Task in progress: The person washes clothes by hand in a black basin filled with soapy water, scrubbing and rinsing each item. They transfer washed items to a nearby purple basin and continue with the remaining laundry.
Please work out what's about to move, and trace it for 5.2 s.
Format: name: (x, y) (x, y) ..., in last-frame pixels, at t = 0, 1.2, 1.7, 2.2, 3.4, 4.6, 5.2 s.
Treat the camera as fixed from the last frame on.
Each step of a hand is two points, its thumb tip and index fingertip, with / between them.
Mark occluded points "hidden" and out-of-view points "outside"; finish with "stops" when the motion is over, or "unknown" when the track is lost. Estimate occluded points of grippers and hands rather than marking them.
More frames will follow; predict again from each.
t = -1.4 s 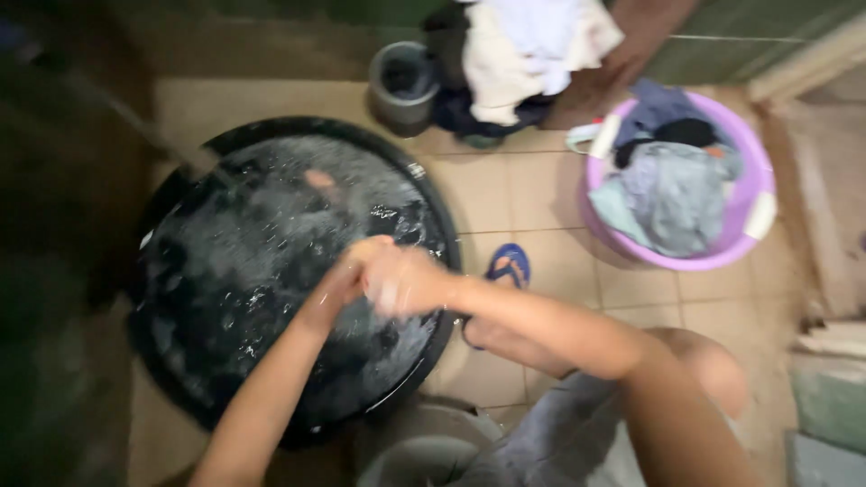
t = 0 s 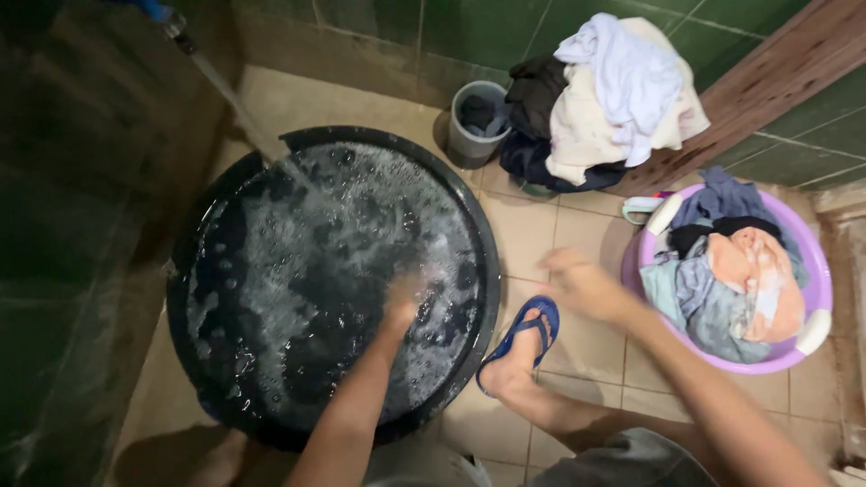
small pink cloth: (410, 284) (481, 114) stops
cream garment: (590, 133) (598, 123) (401, 336) (290, 300) (220, 356) stops
pale lavender-white garment: (625, 74) (631, 55) (424, 225) (374, 341) (331, 364) (406, 209) (406, 209)
dark olive garment: (534, 92) (534, 92) (534, 92) (534, 92) (327, 254) (283, 268) (283, 266)
navy blue garment: (541, 165) (541, 165) (541, 165) (541, 165) (462, 322) (409, 276) (410, 288)
left hand: (428, 280)/(425, 266) (470, 380)/(466, 337) (392, 332)/(362, 316) (386, 307)/(345, 261) (290, 331)/(287, 313) (369, 336)/(337, 289) (360, 325)/(345, 293)
right hand: (544, 289)/(544, 262) (611, 121)/(647, 62) (445, 255)/(444, 202) (550, 183)/(582, 94) (388, 284)/(375, 275) (366, 357)/(372, 287) (389, 291)/(408, 277)

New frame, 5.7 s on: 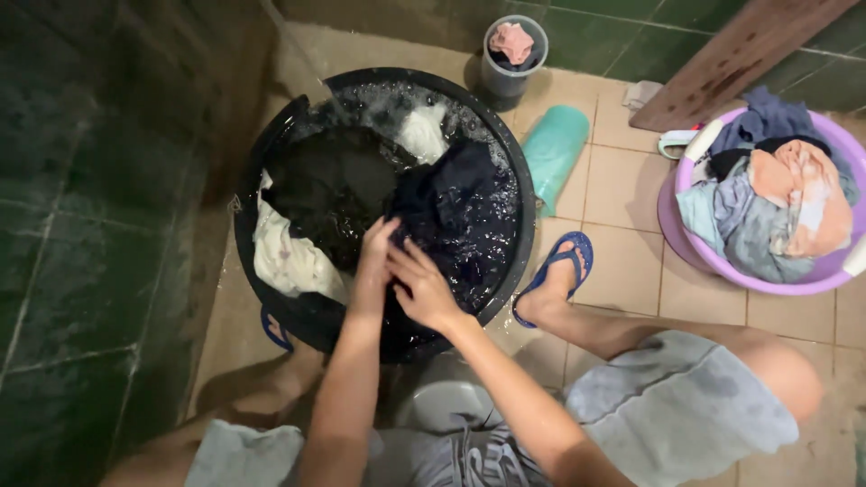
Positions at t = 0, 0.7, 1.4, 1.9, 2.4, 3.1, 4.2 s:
navy blue garment: (449, 216) (439, 239) (432, 231) (433, 236) (436, 231) (416, 283) (416, 283)
teal plastic pitcher: (553, 153) (553, 153) (559, 157) (587, 109) (631, 100) stops
grey shirt with yellow trim: hidden hidden hidden (608, 120) (662, 68) (516, 132) (431, 225)
left hand: (395, 219)/(401, 212) (342, 221)/(380, 214) (357, 231)/(382, 234) (358, 225)/(379, 229) (362, 223)/(381, 226) (356, 236)/(314, 234) (398, 255)/(388, 233)
right hand: (405, 282)/(393, 264) (495, 251)/(493, 245) (530, 202)/(524, 201) (638, 98)/(630, 99) (725, 29)/(734, 27) (572, 85)/(570, 104) (426, 244)/(440, 214)

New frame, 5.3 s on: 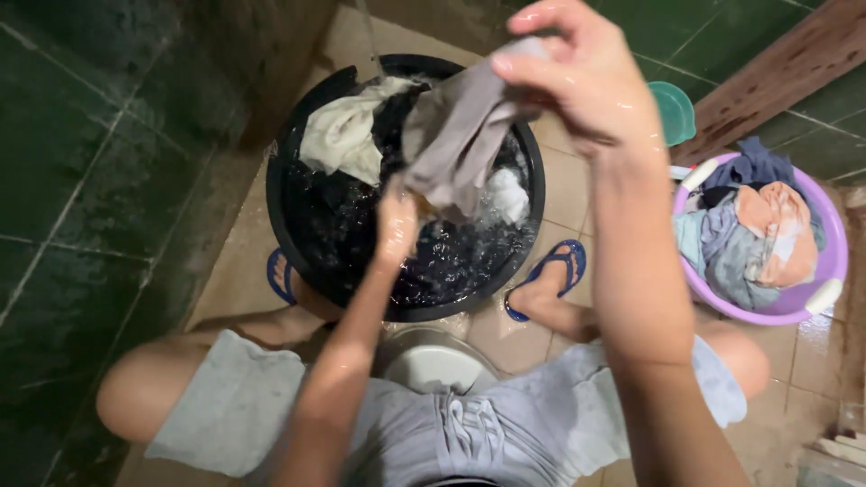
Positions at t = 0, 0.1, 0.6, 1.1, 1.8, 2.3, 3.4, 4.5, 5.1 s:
grey shirt with yellow trim: (460, 133) (454, 156) (424, 189) (408, 189) (374, 102) (373, 115) (417, 251) (453, 178) (424, 230)
left hand: (412, 203)/(405, 173) (370, 176)/(366, 149) (340, 173)/(306, 153) (456, 262)/(448, 245) (313, 40)/(309, 46) (284, 73)/(258, 76) (410, 264)/(400, 261) (485, 121)/(458, 45) (439, 262)/(420, 226)
right hand: (511, 74)/(520, 45) (542, 105)/(557, 70) (504, 137)/(513, 108) (494, 252)/(468, 227) (477, 51)/(474, 55) (493, 44)/(501, 19) (428, 262)/(440, 251) (491, 146)/(513, 51) (432, 239)/(428, 226)

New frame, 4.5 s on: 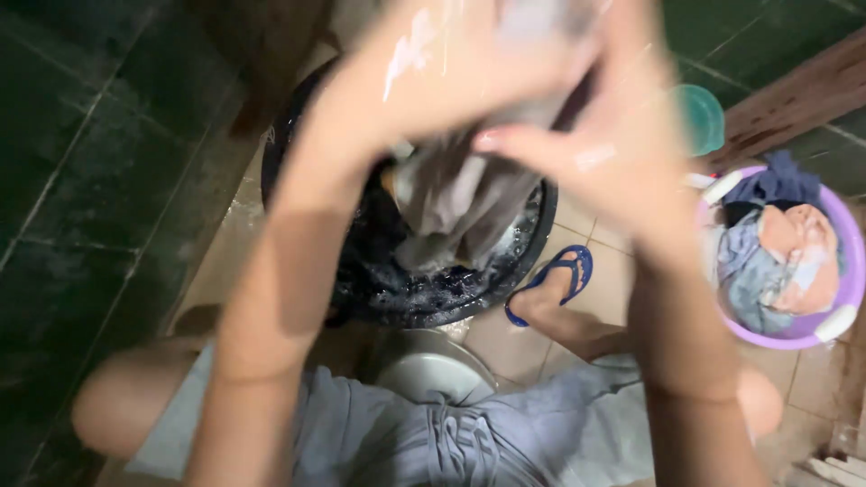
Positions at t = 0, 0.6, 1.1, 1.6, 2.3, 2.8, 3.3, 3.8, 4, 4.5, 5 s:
grey shirt with yellow trim: (467, 176) (429, 185) (448, 175) (629, 72) (481, 145) (447, 131) (464, 167) (737, 88) (827, 53) (713, 67) (685, 83)
left hand: (508, 109)/(482, 14) (443, 242)/(426, 202) (443, 248)/(406, 187) (430, 91)/(431, 68) (405, 142)/(410, 121) (450, 118)/(454, 122) (455, 163)/(451, 168) (517, 174)/(517, 126) (456, 191)/(458, 174) (422, 206)/(423, 197) (450, 275)/(431, 228)
right hand: (514, 146)/(553, 34) (437, 218)/(434, 204) (453, 167)/(460, 156) (736, 111)/(743, 72) (550, 138)/(508, 121) (420, 174)/(431, 171) (471, 156)/(470, 151) (786, 142)/(770, 112) (835, 140)/(826, 96) (742, 158)/(707, 128) (464, 178)/(467, 143)

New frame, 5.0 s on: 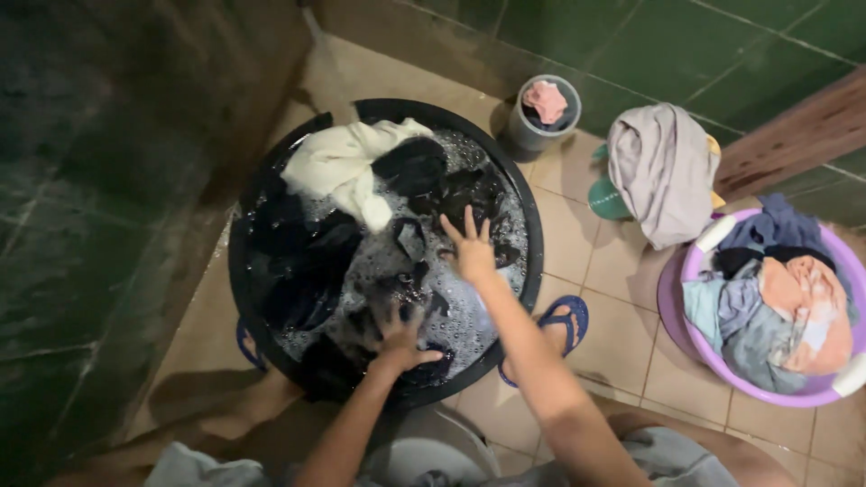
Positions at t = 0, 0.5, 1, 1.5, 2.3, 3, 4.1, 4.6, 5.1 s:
dark olive garment: (471, 210) (447, 252) (515, 241) (428, 258) (412, 259) (490, 277) (440, 270) (526, 244) (529, 241)
left hand: (439, 356)/(417, 304) (424, 339)/(411, 308) (456, 289)/(425, 239) (355, 238)/(329, 219) (369, 285)/(368, 273) (447, 197)/(405, 154) (424, 311)/(404, 259) (446, 215)/(412, 183) (528, 224)/(546, 201)
right hand: (449, 252)/(450, 218) (452, 253)/(455, 235) (529, 178)/(538, 159) (508, 221)/(520, 204) (470, 275)/(473, 260) (500, 343)/(564, 192) (441, 268)/(455, 254) (626, 281)/(632, 251) (473, 272)/(539, 213)

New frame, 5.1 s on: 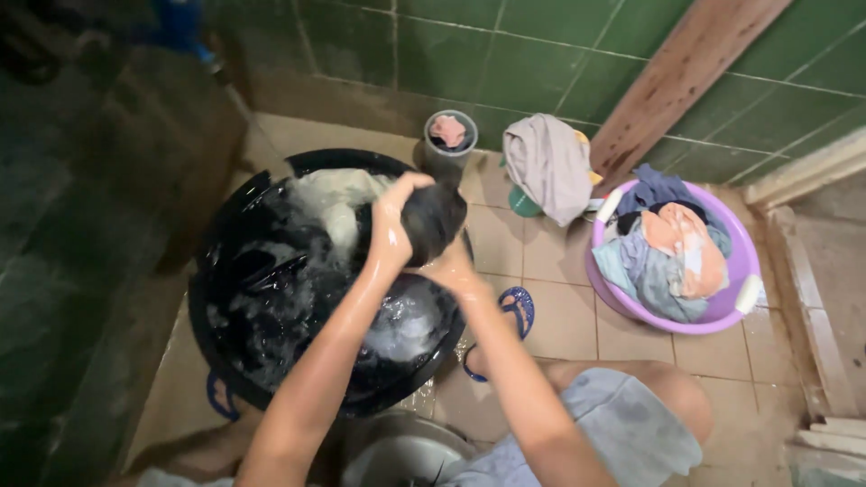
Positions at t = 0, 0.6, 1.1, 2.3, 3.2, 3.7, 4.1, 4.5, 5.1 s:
dark olive garment: (432, 223) (554, 171) (527, 175) stops
charcoal black garment: (377, 209) (377, 209) (377, 209) (360, 246) (410, 215) (561, 163) (551, 144) (555, 142) (538, 165)
navy blue garment: (271, 284) (271, 284) (271, 284) (271, 284) (271, 284) (271, 284) (271, 284) (278, 275) (234, 242)
left hand: (418, 204)/(425, 184) (361, 326)/(346, 294) (392, 359)/(356, 311) (398, 318)/(321, 290) (410, 203)/(384, 177) (339, 258)/(331, 246) (320, 329)/(276, 307) (327, 327)/(286, 309) (201, 205)/(193, 192)
right hand: (401, 264)/(439, 205) (562, 143)/(600, 142) (518, 159)/(556, 129) (384, 188)/(374, 182) (406, 261)/(462, 166) (556, 166)/(617, 125) (556, 154)/(596, 121) (563, 148)/(609, 125) (396, 258)/(391, 213)

